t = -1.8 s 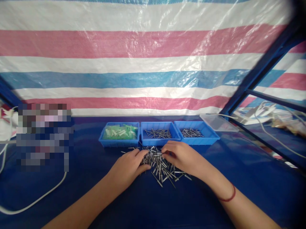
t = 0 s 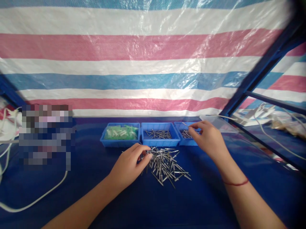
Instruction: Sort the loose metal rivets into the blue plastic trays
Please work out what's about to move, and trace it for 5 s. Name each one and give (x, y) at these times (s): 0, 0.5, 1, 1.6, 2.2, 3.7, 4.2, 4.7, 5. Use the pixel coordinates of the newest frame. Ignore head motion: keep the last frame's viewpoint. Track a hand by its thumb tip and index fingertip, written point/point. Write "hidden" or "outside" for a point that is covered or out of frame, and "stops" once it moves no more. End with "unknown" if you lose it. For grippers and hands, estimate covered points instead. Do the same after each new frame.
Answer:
silver metal rivet: hidden hidden hidden hidden hidden (160, 155) (155, 158) (156, 154) (157, 148)
left hand: (149, 156)/(151, 152) (149, 157)/(151, 157) (148, 155)/(148, 148) (149, 153)/(150, 154) (150, 154)/(151, 156) (152, 160)/(156, 159) (155, 159)/(154, 160) (153, 157)/(151, 157) (154, 160)/(153, 158)
right hand: (190, 127)/(189, 128) (169, 158)/(165, 153) (164, 147)/(161, 150) (157, 151)/(157, 158) (159, 154)/(158, 153) (169, 156)/(167, 159) (156, 164)/(153, 166) (160, 157)/(159, 159) (163, 149)/(166, 154)

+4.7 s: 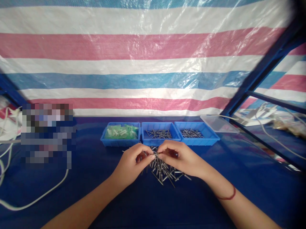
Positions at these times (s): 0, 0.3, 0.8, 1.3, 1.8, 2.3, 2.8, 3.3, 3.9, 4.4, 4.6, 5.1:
silver metal rivet: hidden hidden (158, 156) (159, 155) (157, 155) (155, 152) (154, 150) (185, 125) hidden hidden hidden hidden
left hand: (153, 156)/(152, 157) (155, 160)/(154, 158) (154, 160)/(156, 159) (154, 161)/(156, 158) (152, 157)/(156, 157) (151, 154)/(154, 160) (151, 155)/(152, 156) (151, 156)/(153, 148) (152, 158)/(156, 155) (156, 162)/(158, 158) (156, 162)/(157, 165) (155, 160)/(157, 165)
right hand: (160, 156)/(159, 159) (163, 149)/(167, 154) (177, 147)/(178, 149) (168, 155)/(168, 159) (165, 159)/(165, 161) (157, 154)/(159, 157) (159, 153)/(158, 155) (189, 128)/(187, 129) (175, 162)/(169, 168) (162, 155)/(161, 158) (157, 157)/(157, 159) (155, 154)/(156, 156)

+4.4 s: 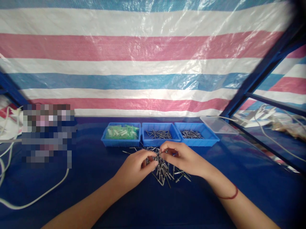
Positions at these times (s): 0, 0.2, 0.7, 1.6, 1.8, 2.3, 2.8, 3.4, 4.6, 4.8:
silver metal rivet: hidden hidden hidden hidden hidden hidden hidden (156, 157) (153, 151) (175, 128)
left hand: (156, 162)/(158, 158) (157, 162)/(157, 164) (156, 160)/(157, 164) (166, 195)/(169, 170) (165, 191)/(167, 175) (163, 187)/(165, 160) (161, 177)/(164, 162) (157, 161)/(159, 163) (150, 153)/(151, 154) (157, 167)/(156, 160)
right hand: (163, 155)/(161, 158) (158, 157)/(157, 159) (156, 154)/(157, 156) (188, 132)/(189, 131) (183, 147)/(183, 147) (179, 176)/(171, 164) (168, 160)/(166, 164) (158, 159)/(157, 155) (158, 152)/(157, 154) (179, 132)/(178, 133)

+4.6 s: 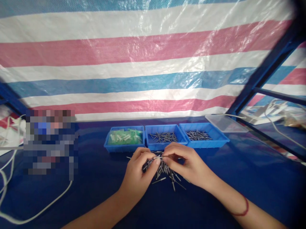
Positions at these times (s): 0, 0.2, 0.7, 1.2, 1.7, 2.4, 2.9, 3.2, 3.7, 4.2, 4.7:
silver metal rivet: (160, 157) (182, 130) hidden hidden hidden hidden hidden hidden hidden hidden hidden
silver metal rivet: hidden hidden hidden (160, 160) (157, 162) (159, 157) (159, 158) (159, 158) (159, 158) (178, 137) hidden
left hand: (157, 160)/(158, 161) (166, 175)/(164, 167) (165, 182)/(160, 178) (163, 167)/(159, 167) (160, 170)/(158, 169) (157, 159)/(160, 159) (156, 158)/(158, 159) (155, 158)/(157, 157) (155, 157)/(157, 158) (161, 165)/(162, 158) (162, 171)/(161, 168)
right hand: (166, 159)/(165, 161) (188, 135)/(186, 136) (175, 137)/(177, 136) (165, 161)/(162, 163) (160, 171)/(157, 177) (164, 161)/(159, 160) (160, 163)/(158, 167) (161, 162)/(161, 171) (161, 162)/(163, 170) (184, 138)/(183, 139) (195, 127)/(195, 127)

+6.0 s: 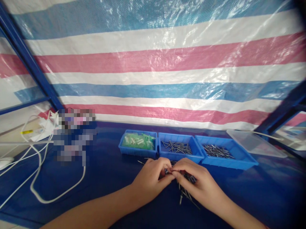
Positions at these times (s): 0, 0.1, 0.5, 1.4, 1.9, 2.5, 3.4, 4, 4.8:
silver metal rivet: (171, 171) (173, 170) (175, 170) (172, 163) (216, 140) hidden hidden hidden hidden
silver metal rivet: hidden hidden hidden hidden hidden hidden (174, 166) (174, 166) (213, 138)
left hand: (175, 175)/(172, 171) (175, 176)/(173, 170) (175, 175)/(175, 177) (168, 167)/(168, 168) (175, 184)/(175, 172) (167, 169)/(170, 169) (173, 170)/(175, 173) (174, 170)/(174, 176) (174, 182)/(173, 173)
right hand: (176, 175)/(172, 175) (178, 173)/(174, 174) (178, 171)/(176, 171) (179, 166)/(175, 166) (219, 143)/(219, 145) (184, 164)/(181, 162) (178, 168)/(177, 170) (179, 168)/(178, 170) (215, 142)/(215, 144)

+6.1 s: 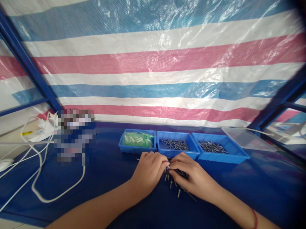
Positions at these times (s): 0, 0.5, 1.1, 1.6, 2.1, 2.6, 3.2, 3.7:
silver metal rivet: (169, 166) (171, 162) (172, 165) (183, 150) hidden hidden hidden hidden
left hand: (166, 162)/(166, 166) (169, 167)/(169, 170) (171, 170)/(170, 173) (174, 175)/(172, 165) (172, 178)/(169, 176) (173, 181)/(172, 181) (170, 174)/(170, 174) (169, 174)/(166, 175)
right hand: (172, 172)/(170, 175) (174, 164)/(173, 165) (174, 165)/(173, 166) (190, 154)/(186, 153) (211, 142)/(215, 144) (182, 162)/(180, 167) (178, 167)/(177, 172) (176, 168)/(177, 173)

